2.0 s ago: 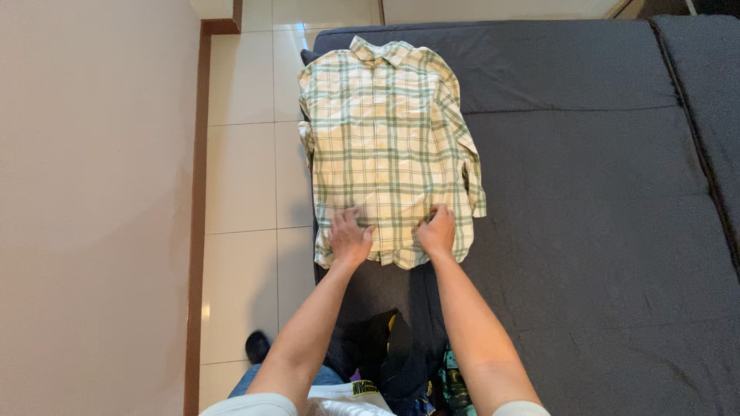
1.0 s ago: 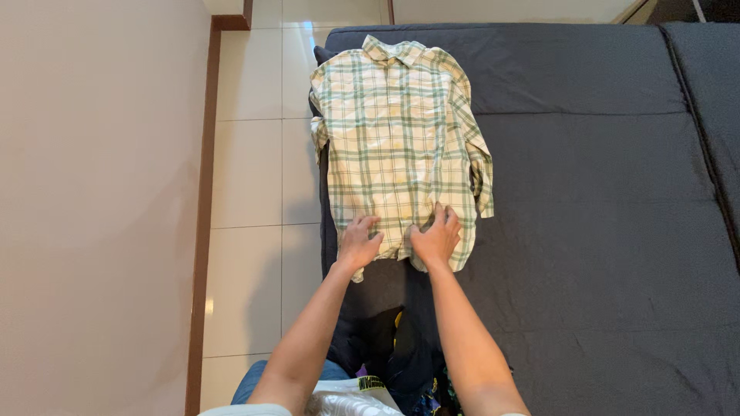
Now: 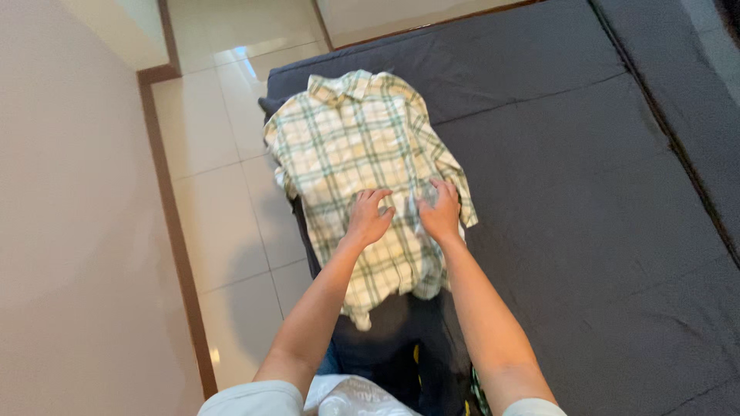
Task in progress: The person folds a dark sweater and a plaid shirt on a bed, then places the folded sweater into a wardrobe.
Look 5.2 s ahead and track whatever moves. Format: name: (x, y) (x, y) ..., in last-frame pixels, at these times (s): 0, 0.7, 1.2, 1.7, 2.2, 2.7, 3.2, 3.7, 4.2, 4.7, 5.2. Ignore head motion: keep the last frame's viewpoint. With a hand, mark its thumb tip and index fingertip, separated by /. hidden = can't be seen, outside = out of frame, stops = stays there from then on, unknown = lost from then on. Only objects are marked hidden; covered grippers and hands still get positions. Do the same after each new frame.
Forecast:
green and cream plaid shirt: (363, 188) (376, 187) (371, 192) (371, 173) (369, 164) (372, 161) (375, 164) (395, 169) (381, 160) (377, 160) (368, 165)
left hand: (392, 210)/(389, 193) (399, 133)/(396, 113) (394, 124)/(393, 103) (400, 105)/(402, 85) (409, 97)/(413, 82) (411, 78)/(415, 74) (417, 91)/(422, 79) (436, 110)/(435, 103) (446, 158)/(437, 138) (421, 181)/(432, 164) (426, 150)/(435, 137)
right hand: (420, 199)/(432, 181) (450, 156)/(461, 147) (419, 117)/(423, 106) (421, 113)/(420, 112) (422, 107)/(420, 98) (423, 110)/(424, 104) (483, 116)/(483, 107) (490, 149)/(488, 141) (434, 205)/(439, 179) (436, 225)/(443, 210) (434, 174)/(437, 162)

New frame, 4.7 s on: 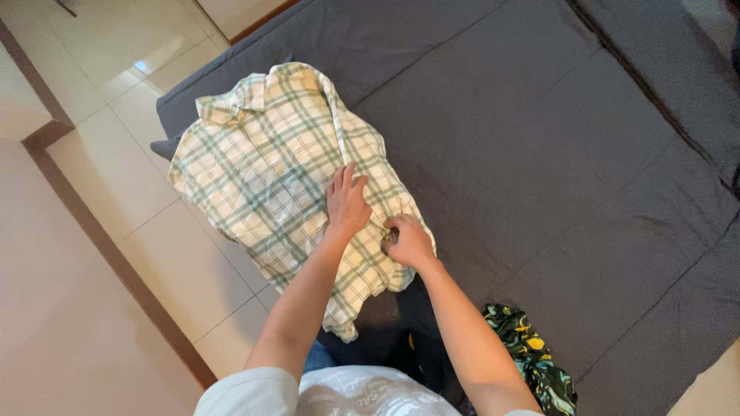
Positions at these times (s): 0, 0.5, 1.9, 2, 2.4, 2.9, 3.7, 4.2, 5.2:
green and cream plaid shirt: (304, 194) (300, 198) (292, 186) (289, 187) (297, 182) (297, 180) (296, 196) (287, 174) (297, 181)
left hand: (358, 200)/(365, 178) (357, 162)/(363, 145) (325, 108)/(329, 100) (321, 110)/(329, 99) (299, 115)/(313, 105) (293, 125)/(302, 97) (329, 184)/(344, 162) (335, 173)/(343, 168) (333, 184)/(343, 177)
right hand: (383, 243)/(388, 224) (370, 187)/(370, 173) (358, 133)/(366, 126) (358, 137)/(366, 131) (345, 164)/(349, 145) (332, 171)/(332, 153) (344, 194)/(371, 168) (392, 221)/(407, 215) (372, 245)/(393, 244)

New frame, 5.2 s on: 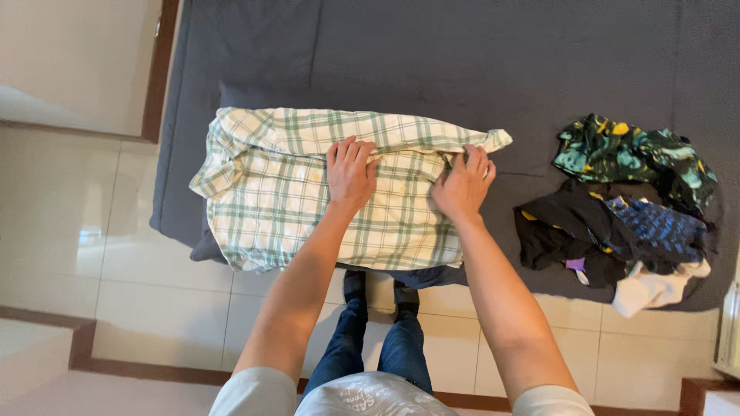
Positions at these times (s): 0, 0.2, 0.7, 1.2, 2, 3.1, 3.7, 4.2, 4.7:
left hand: (373, 161)/(374, 147) (367, 159)/(370, 154) (356, 175)/(363, 165) (382, 184)/(382, 149) (365, 176)/(361, 145) (286, 151)/(289, 126) (238, 203)/(204, 184) (260, 255)/(248, 245) (277, 298)/(275, 285)
right hand: (444, 174)/(459, 156) (443, 188)/(459, 173) (445, 205)/(458, 195) (409, 178)/(431, 141) (388, 172)/(419, 139) (305, 164)/(316, 134) (316, 218)/(340, 186) (314, 275)/(333, 250) (301, 289)/(320, 272)

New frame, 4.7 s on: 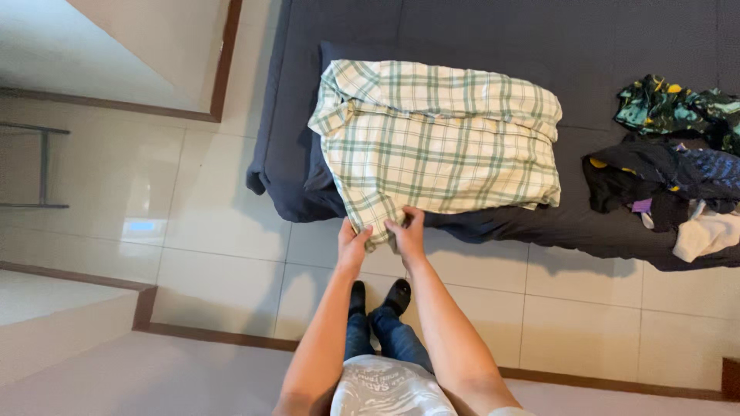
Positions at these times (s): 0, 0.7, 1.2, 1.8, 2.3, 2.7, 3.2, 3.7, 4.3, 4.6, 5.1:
left hand: (370, 227)/(366, 217) (378, 242)/(382, 237) (398, 250)/(400, 244) (367, 245)/(373, 214) (385, 192)/(379, 195) (406, 184)/(380, 173) (401, 193)/(386, 189) (405, 193)/(400, 183) (417, 181)/(412, 172) (416, 174)/(409, 166) (422, 170)/(412, 163)
right hand: (386, 224)/(401, 212) (397, 233)/(404, 220) (409, 234)/(414, 209) (424, 268)/(405, 246) (490, 244)/(495, 215) (520, 200)/(509, 200) (488, 203)/(484, 211) (522, 201)/(527, 194) (499, 203)/(512, 190) (439, 208)/(460, 188) (488, 208)/(492, 196)

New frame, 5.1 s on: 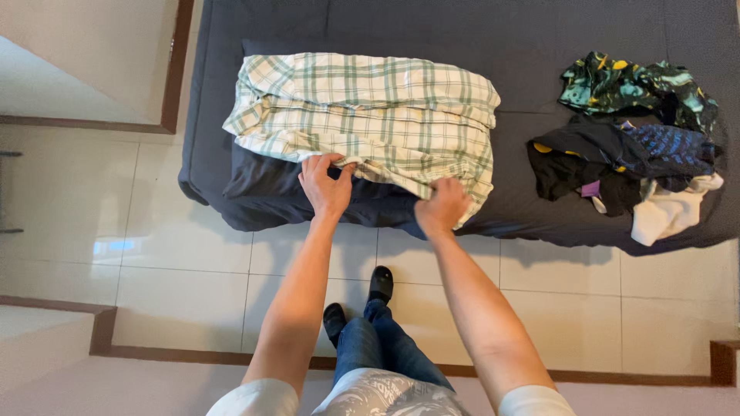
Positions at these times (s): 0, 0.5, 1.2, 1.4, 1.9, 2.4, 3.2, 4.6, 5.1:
green and cream plaid shirt: (370, 121) (368, 119) (364, 120) (359, 119) (364, 124) (362, 122) (361, 127) (357, 122) (364, 135)
left hand: (352, 166)/(341, 160) (354, 142)/(342, 140) (363, 135)/(338, 114) (353, 138)/(329, 121) (283, 149)/(273, 141) (284, 138)/(275, 137) (269, 145)/(263, 143) (365, 148)/(347, 137) (385, 151)/(355, 148)
right hand: (430, 201)/(432, 188) (488, 159)/(491, 151) (440, 145)/(472, 124) (427, 146)/(459, 125) (361, 151)/(376, 122) (355, 149)/(367, 122) (357, 135)/(365, 131) (413, 143)/(410, 133) (433, 148)/(434, 136)

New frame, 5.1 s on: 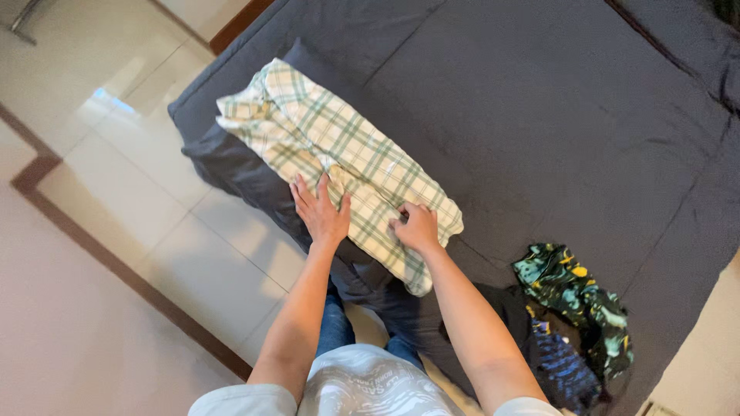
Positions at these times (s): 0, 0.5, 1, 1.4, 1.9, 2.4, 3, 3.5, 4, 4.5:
green and cream plaid shirt: (341, 171) (350, 189) (344, 206) (358, 223) (379, 249) (372, 226) (347, 215) (342, 210) (343, 207) (354, 212)
left hand: (347, 196)/(324, 175) (390, 265)/(353, 262) (404, 294)/(397, 286) (412, 317)/(401, 314) (421, 342)/(406, 342) (410, 316)/(402, 310) (328, 258)/(333, 250) (369, 294)/(345, 291) (368, 295)/(360, 297) (378, 303)/(376, 313)
right hand: (390, 223)/(399, 214) (420, 268)/(426, 258) (436, 243)/(447, 219) (447, 263)/(442, 259) (468, 297)/(470, 290) (457, 274)/(463, 255) (410, 213)/(401, 208) (426, 239)/(425, 221) (431, 247)/(438, 244) (440, 246)/(450, 230)

